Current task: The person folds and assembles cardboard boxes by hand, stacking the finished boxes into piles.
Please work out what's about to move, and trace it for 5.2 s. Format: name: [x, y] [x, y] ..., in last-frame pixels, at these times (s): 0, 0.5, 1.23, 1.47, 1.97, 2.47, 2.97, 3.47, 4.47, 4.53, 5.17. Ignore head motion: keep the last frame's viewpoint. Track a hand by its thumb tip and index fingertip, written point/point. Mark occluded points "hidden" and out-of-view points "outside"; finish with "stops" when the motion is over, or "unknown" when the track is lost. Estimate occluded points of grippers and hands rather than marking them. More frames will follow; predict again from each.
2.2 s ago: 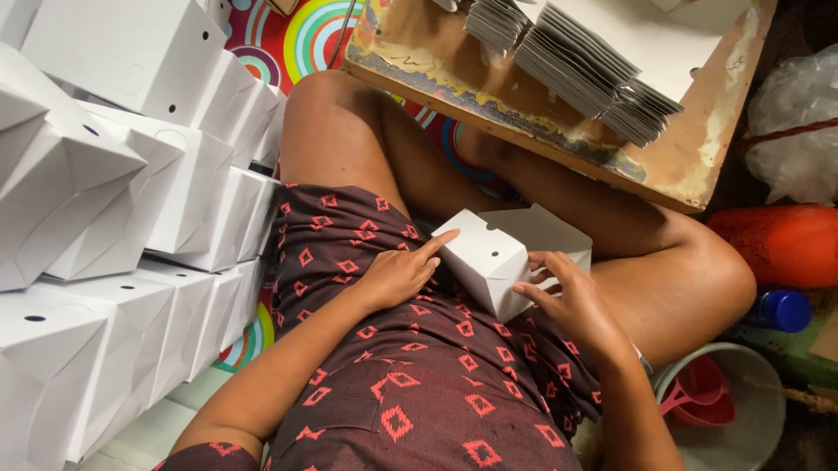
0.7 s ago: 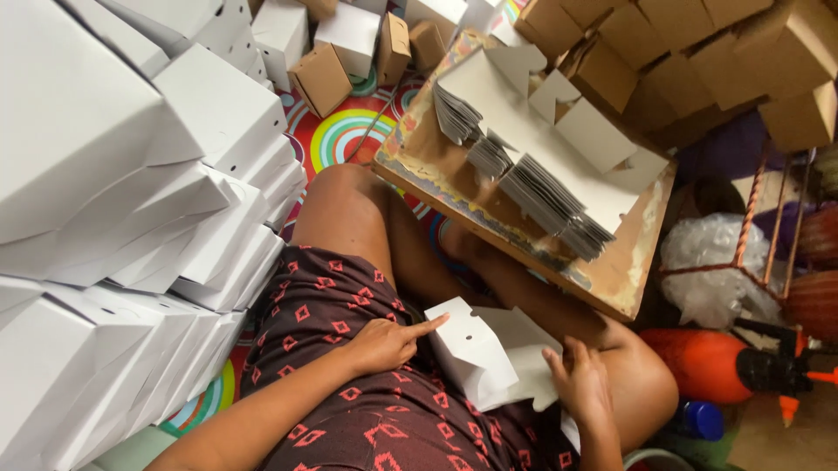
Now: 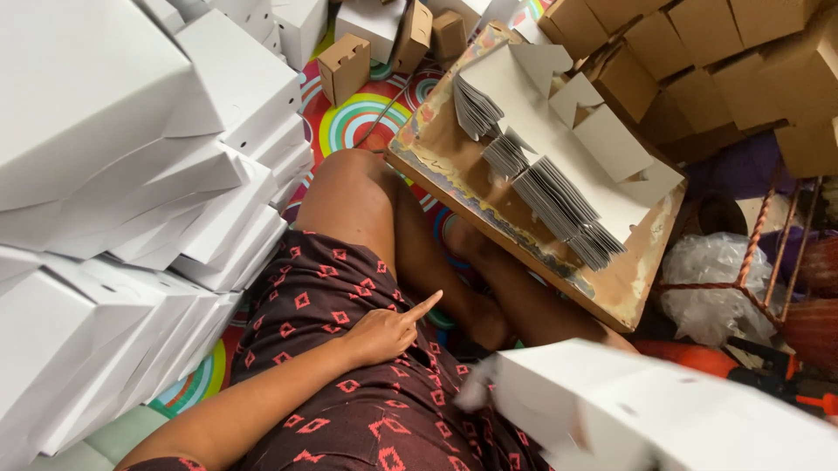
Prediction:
white cardboard box, unfoldable: [642, 412] [595, 263] [565, 165] [575, 170] [627, 184] [681, 162] [547, 158] [555, 146] [555, 146] [555, 146] [548, 146]
left hand: [413, 332]/[441, 293] [412, 333]/[428, 327] [418, 345]/[434, 346] [419, 344]/[433, 345] [417, 345]/[432, 346] [411, 344]/[425, 344] [414, 347]/[428, 350] [413, 349]/[428, 351] [401, 344]/[417, 347] stops

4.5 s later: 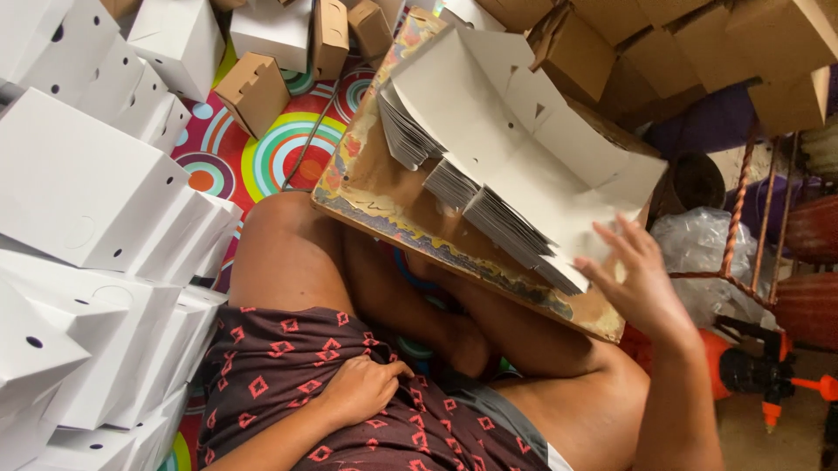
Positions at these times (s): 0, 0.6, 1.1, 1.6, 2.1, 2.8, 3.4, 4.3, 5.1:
white cardboard box, unfoldable: [521, 147] [514, 144] [528, 156] [528, 156] [528, 156] [528, 156] [528, 156] [528, 156] [561, 63]
stack of flat box blanks: [491, 209] [491, 209] [491, 209] [491, 209] [491, 209] [491, 209] [491, 209] [491, 209] [538, 126]
white cardboard box with holes: [26, 373] [26, 373] [26, 373] [26, 373] [26, 373] outside [454, 365] [455, 434] [455, 434]
left hand: [393, 378]/[409, 375] [394, 375]/[407, 372] [393, 375]/[408, 373] [394, 382]/[409, 379] [407, 377]/[421, 375] [398, 376]/[416, 374] [407, 370]/[414, 367] [415, 380]/[418, 373] [422, 387]/[428, 383]
right hand: [579, 264]/[594, 225] [571, 238]/[594, 203] [603, 225]/[662, 193] [601, 227]/[636, 213] [546, 190]/[550, 143] outside [516, 348]/[495, 319] [652, 246]/[655, 255] [640, 189]/[623, 170]

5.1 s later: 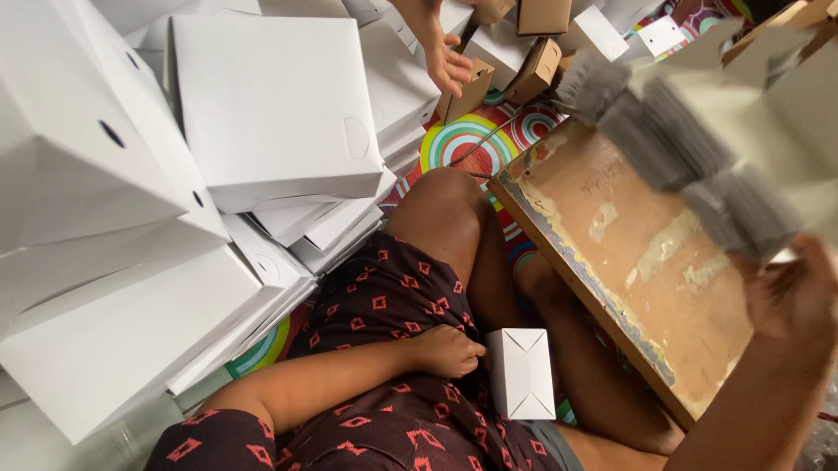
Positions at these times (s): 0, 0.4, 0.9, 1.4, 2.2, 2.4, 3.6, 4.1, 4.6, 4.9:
stack of flat box blanks: [707, 150] outside outside hidden hidden hidden hidden hidden hidden hidden
white cardboard box with holes: [521, 373] [521, 373] [521, 373] [521, 373] [513, 376] [506, 363] [498, 383] [507, 382] [734, 389] [739, 334]
left hand: [473, 357]/[476, 360] [481, 353]/[493, 358] [481, 352]/[497, 358] [481, 364]/[498, 373] [475, 359]/[472, 358] [471, 358]/[478, 342] [474, 370]/[481, 359] [464, 373]/[461, 365] [473, 370]/[483, 377] [472, 378]/[477, 382]
right hand: [794, 236]/[779, 216] [777, 15]/outside outside [585, 68]/[566, 31] [542, 354]/[528, 354] [545, 369]/[543, 356] [544, 368]/[545, 383] unknown

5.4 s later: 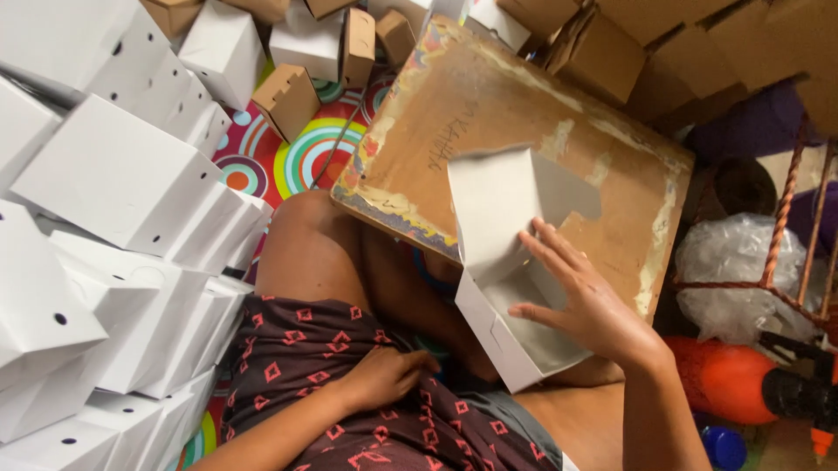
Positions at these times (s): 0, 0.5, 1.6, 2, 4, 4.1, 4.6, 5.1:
white cardboard box with holes: [517, 268] [500, 253] [499, 289] [496, 292] [537, 241] [539, 244] [444, 388] [432, 371]
left hand: [416, 369]/[436, 367] [413, 333]/[440, 337] [432, 303]/[445, 273] [438, 300]/[442, 268] [397, 287]/[363, 228] [405, 297]/[372, 233] [405, 316]/[428, 287] [414, 342]/[438, 330]
right hand: [515, 313]/[519, 232] [518, 246]/[495, 212] [508, 328]/[514, 301] [503, 349]/[513, 309] [495, 329]/[531, 352] [494, 331]/[512, 335] [475, 413]/[496, 421] [452, 390]/[458, 388]

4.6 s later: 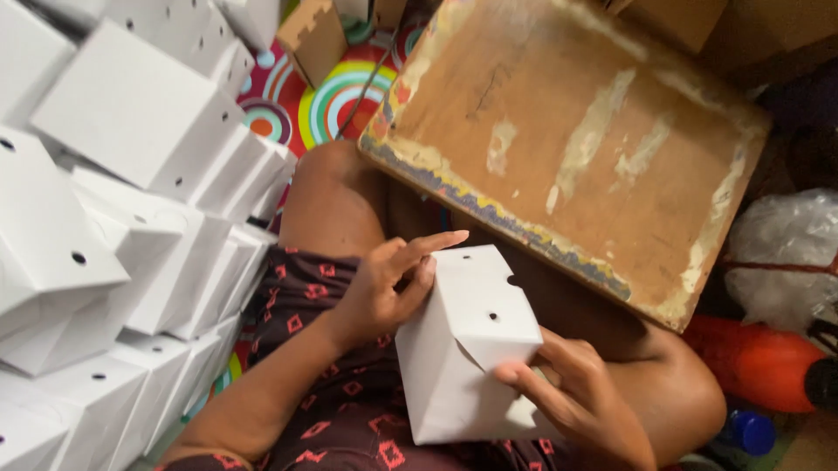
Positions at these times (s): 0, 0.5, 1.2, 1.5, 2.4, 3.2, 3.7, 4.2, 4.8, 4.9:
white cardboard box with holes: [469, 343] [456, 331] [459, 339] [450, 345] [463, 349] [652, 90] [560, 105] [523, 130] [544, 141] [548, 138]
left hand: [433, 268]/[459, 239] [437, 297]/[463, 287] [438, 304]/[460, 295] [435, 298]/[454, 294] [429, 294]/[446, 281] [419, 276]/[437, 267] [417, 287]/[435, 290] [420, 296]/[434, 300] [432, 309]/[440, 312] [434, 308]/[444, 309]
right hand: [500, 370]/[520, 379] [473, 347]/[480, 346] [499, 357]/[488, 346] [455, 377]/[448, 355] [482, 363]/[481, 323] outside [731, 150]/[712, 152] [573, 136]/[562, 113] [537, 169]/[551, 111] [544, 167]/[554, 117]

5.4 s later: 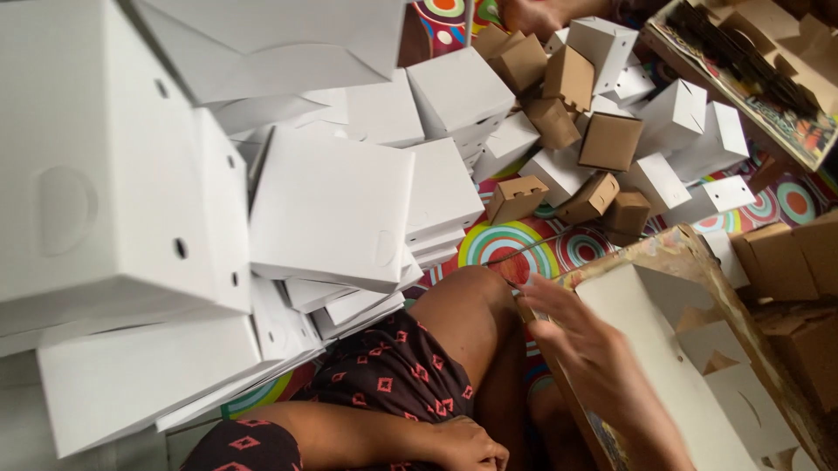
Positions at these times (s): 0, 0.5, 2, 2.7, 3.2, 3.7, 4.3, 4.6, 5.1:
white cardboard box with holes: [330, 209] [330, 209] hidden [560, 440] [555, 436] [546, 470] outside outside outside
right hand: [540, 327]/[535, 283] [393, 207]/[443, 149] unknown

